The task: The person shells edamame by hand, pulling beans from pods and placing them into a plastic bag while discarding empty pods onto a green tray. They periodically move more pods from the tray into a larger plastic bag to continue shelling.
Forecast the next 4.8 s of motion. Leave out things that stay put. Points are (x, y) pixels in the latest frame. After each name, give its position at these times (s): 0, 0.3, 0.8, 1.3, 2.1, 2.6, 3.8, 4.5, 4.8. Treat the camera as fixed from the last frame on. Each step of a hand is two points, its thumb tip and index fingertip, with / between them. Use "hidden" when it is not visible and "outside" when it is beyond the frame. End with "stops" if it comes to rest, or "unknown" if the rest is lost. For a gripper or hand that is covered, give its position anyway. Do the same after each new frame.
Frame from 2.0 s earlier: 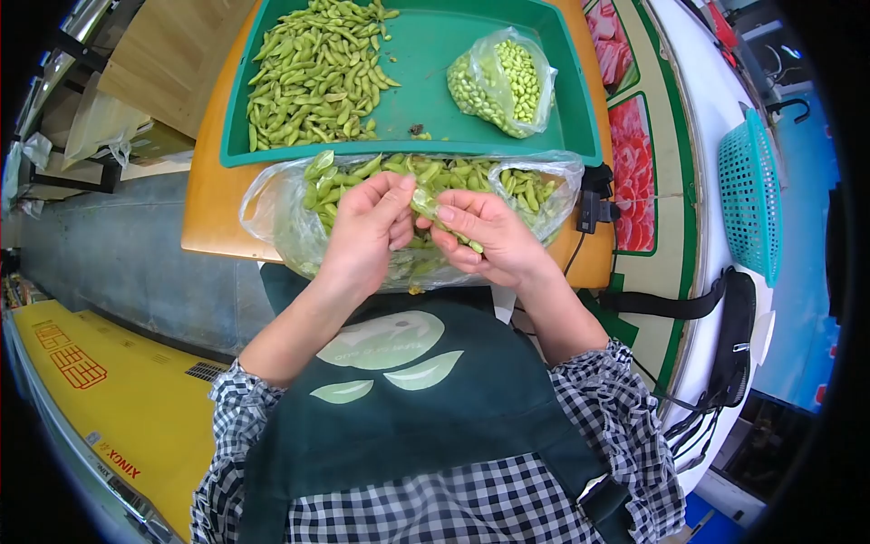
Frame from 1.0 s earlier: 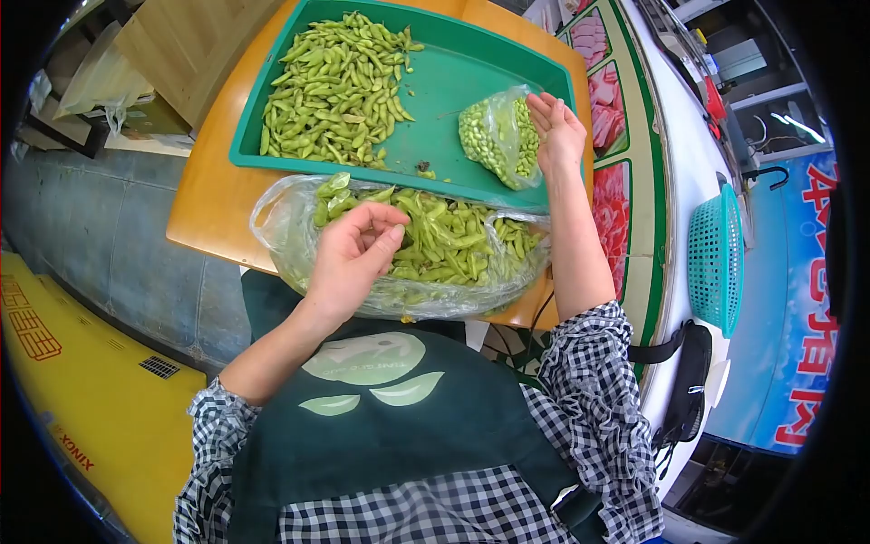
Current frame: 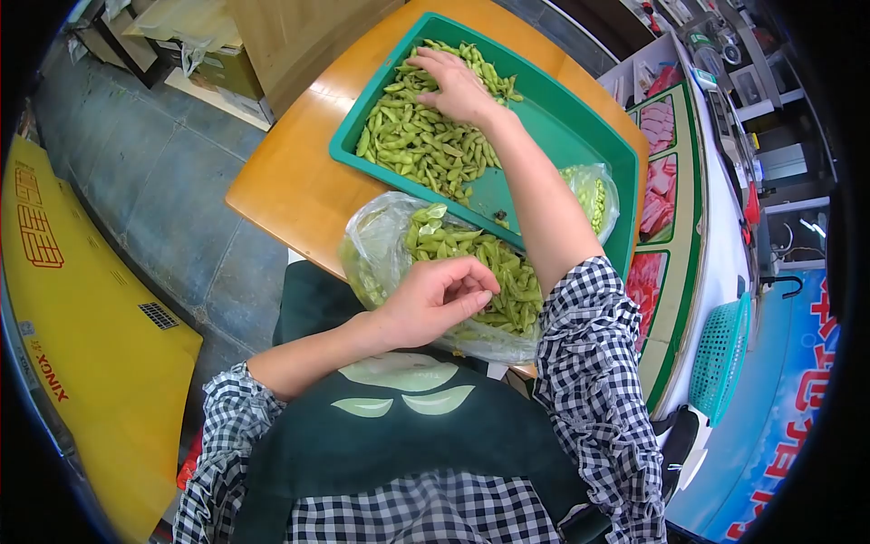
handful of edamame pods: hidden hidden (420, 91) (480, 87) (503, 264) (493, 267) (492, 284) (484, 306) (494, 320)
green edamame pod: hidden hidden hidden hidden (556, 246) (526, 276) (514, 285) (514, 301) (516, 299)
left hand: (486, 298)/(492, 292) (485, 295)/(490, 289) (488, 296)/(494, 292) (495, 265)/(497, 237) (492, 222)/(529, 229) (493, 228)/(519, 237) (507, 291)/(512, 297) (497, 294)/(496, 303) (511, 307)/(502, 320)
right hand: (421, 93)/(412, 60) (408, 88)/(404, 69) (412, 103)/(403, 88) (467, 97)/(471, 76) (562, 261)/(565, 239) (534, 286)/(524, 263) (510, 307)/(525, 311) (535, 296)/(513, 323) (525, 299)/(516, 325)

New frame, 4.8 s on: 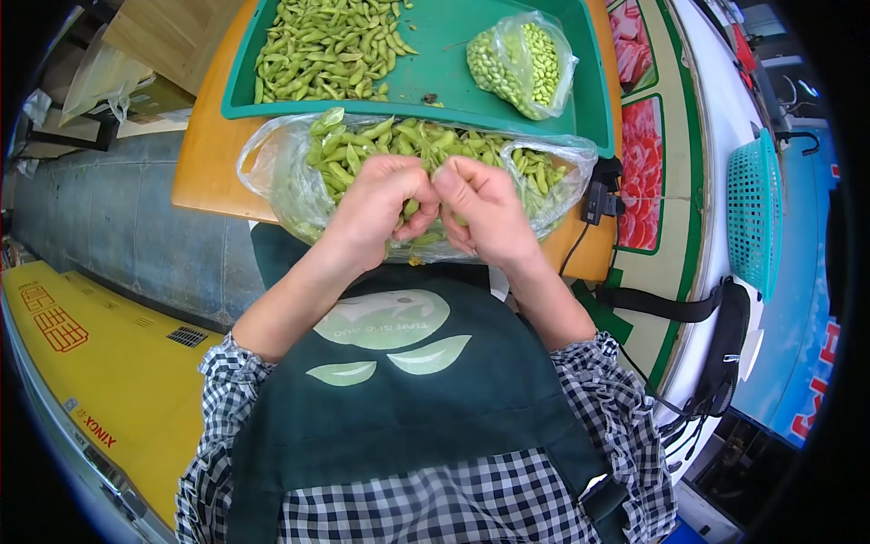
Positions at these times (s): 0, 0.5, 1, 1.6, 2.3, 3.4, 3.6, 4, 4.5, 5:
handful of edamame pods: (409, 209) (405, 194) (414, 209) (405, 165) (414, 171) (412, 173) (420, 183) (424, 177) (427, 156) (413, 218)
green edamame pod: hidden hidden (428, 200) (444, 155) (447, 163) (447, 177) (449, 182) (460, 190) hidden hidden
handful of shelled beans: hidden (471, 187) hidden hidden hidden (469, 220) (476, 195) (486, 202) hidden hidden
left hand: (427, 186)/(420, 206) (419, 168)/(422, 173) (432, 137)/(452, 161) (442, 158)/(440, 169) (439, 180)/(442, 189) (437, 183)/(444, 186) (441, 193)/(446, 192) (467, 181)/(459, 187) (461, 143)/(468, 153) (443, 142)/(477, 167)
right hand: (441, 170)/(448, 207) (461, 178)/(441, 177) (454, 178)/(447, 174) (444, 183)/(465, 179) (442, 192)/(464, 197) (457, 180)/(461, 213) (460, 174)/(462, 204) (452, 199)/(470, 219) (500, 161)/(482, 169) (474, 161)/(467, 157)

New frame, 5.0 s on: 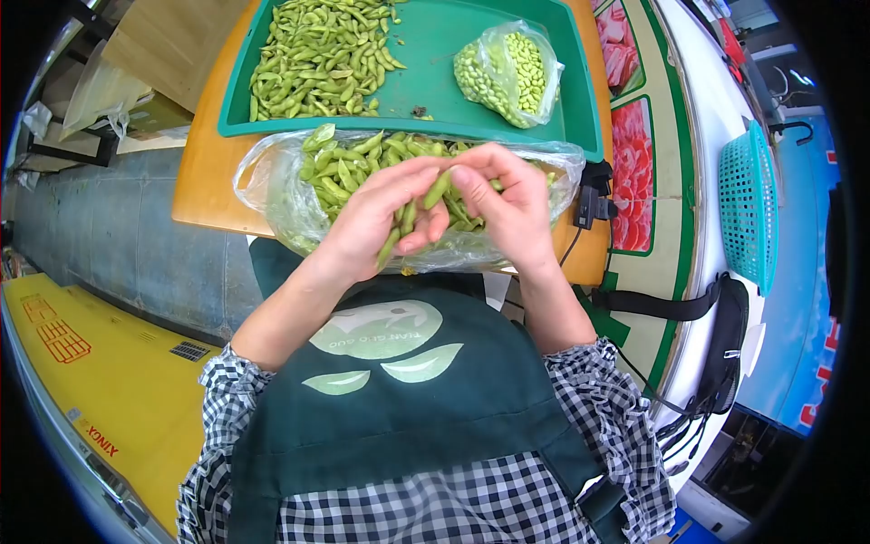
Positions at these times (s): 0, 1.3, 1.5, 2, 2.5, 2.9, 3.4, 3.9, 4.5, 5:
handful of edamame pods: (400, 227) hidden hidden hidden hidden hidden (378, 247) (389, 230) (405, 177) (400, 169)
green edamame pod: (436, 189) (422, 186) (426, 190) (427, 192) (442, 183) (451, 140) stops
green edamame pod: hidden hidden hidden hidden hidden hidden (432, 196) (424, 169) (426, 180) (421, 180)
handful of shelled beans: hidden hidden hidden hidden (462, 222) (512, 206) hidden hidden hidden hidden
left hand: (425, 153)/(460, 176) (412, 197)/(424, 196) (417, 199)/(420, 205) (431, 207)/(427, 218) (429, 184)/(427, 195) (436, 153)/(452, 176) (426, 160)/(447, 181) (411, 146)/(427, 160) (421, 189)/(428, 194) (417, 189)/(425, 194)
right hand: (457, 170)/(450, 167) (434, 205)/(449, 205) (434, 199)/(441, 226) (431, 186)/(428, 223) (451, 185)/(437, 207) (494, 175)/(481, 169) (453, 181)/(440, 172) (433, 198)/(436, 190) (444, 200)/(465, 201) (435, 199)/(460, 200)

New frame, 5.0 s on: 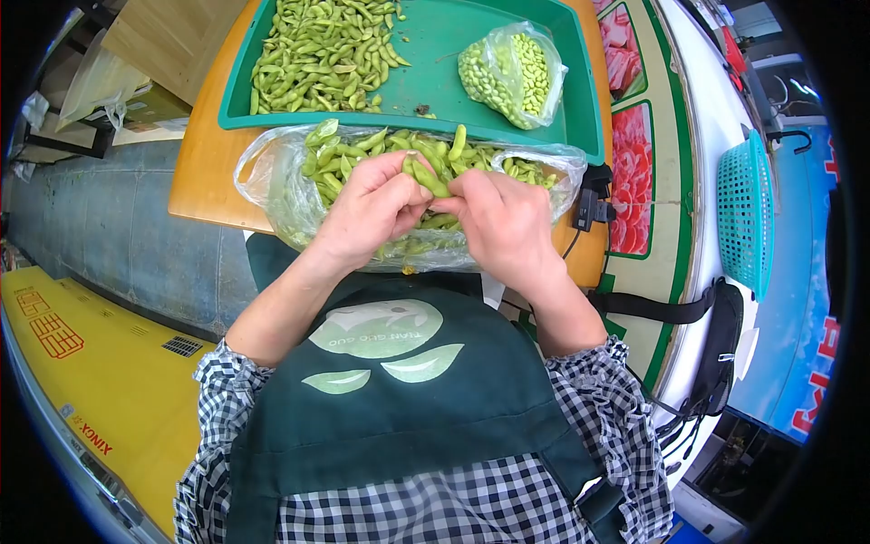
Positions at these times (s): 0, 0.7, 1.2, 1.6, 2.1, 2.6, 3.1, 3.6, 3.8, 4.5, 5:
handful of edamame pods: (408, 167) (403, 195) (400, 215) (410, 210) (397, 212) hidden hidden hidden hidden hidden hidden
green edamame pod: (430, 180) (437, 198) (454, 186) (463, 198) (450, 179) hidden hidden hidden hidden hidden hidden
green edamame pod: hidden hidden hidden hidden hidden hidden hidden (427, 170) (426, 165) (426, 172) (434, 194)
handful of shelled beans: hidden hidden (484, 225) (554, 134) (495, 212) (549, 55) hidden hidden hidden hidden hidden
left hand: (425, 189)/(432, 193) (431, 209)/(427, 219) (426, 154)/(433, 203) (433, 160)/(435, 203) (419, 153)/(426, 193) (429, 166)/(434, 195) (429, 173)/(440, 192) (414, 153)/(423, 169) (417, 175)/(421, 194) (412, 178)/(414, 182) (422, 208)/(400, 217)
right hand: (442, 199)/(468, 200) (445, 191)/(444, 217) (463, 185)/(451, 198) (538, 111)/(523, 106) (463, 176)/(451, 197) (566, 27)/(541, 31) (549, 24)/(543, 17) (431, 184)/(449, 179) (441, 182)/(463, 180) (430, 176)/(443, 205) (433, 189)/(442, 216)

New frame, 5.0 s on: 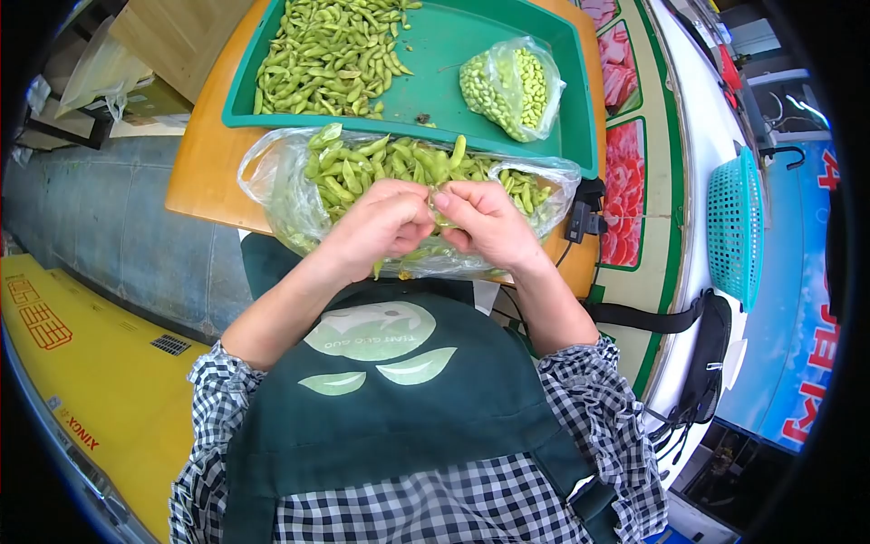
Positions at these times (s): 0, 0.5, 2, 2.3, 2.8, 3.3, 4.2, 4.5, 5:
left hand: (424, 214)/(402, 221) (437, 201)/(426, 210) (418, 205)/(426, 207) (426, 216)/(415, 239) (424, 198)/(414, 212) (393, 172)/(374, 188) (411, 176)/(417, 199) (421, 185)/(419, 209) (418, 187)/(417, 207)
right hand: (434, 196)/(442, 223) (469, 207)/(455, 217) (435, 212)/(456, 225) (439, 208)/(453, 227) (451, 194)/(443, 215) (460, 179)/(437, 181) (463, 194)/(471, 174) (462, 208)/(465, 181) (468, 220)/(462, 186)

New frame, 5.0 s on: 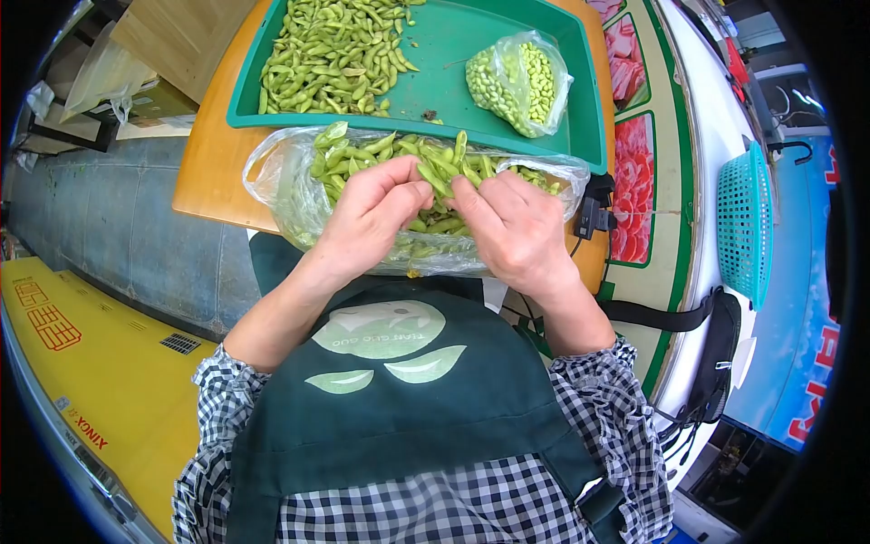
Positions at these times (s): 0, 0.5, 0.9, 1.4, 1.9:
green edamame pod: (435, 180) (435, 183) (434, 185) (450, 215) (438, 214)
left hand: (423, 185)/(423, 205) (421, 191)/(422, 210) (418, 187)/(419, 207) (425, 211)/(422, 225) (437, 184)/(433, 203)
right hand: (475, 217)/(468, 184) (479, 220)/(472, 189) (445, 228)/(445, 217) (441, 214)/(457, 221) (434, 224)/(449, 215)

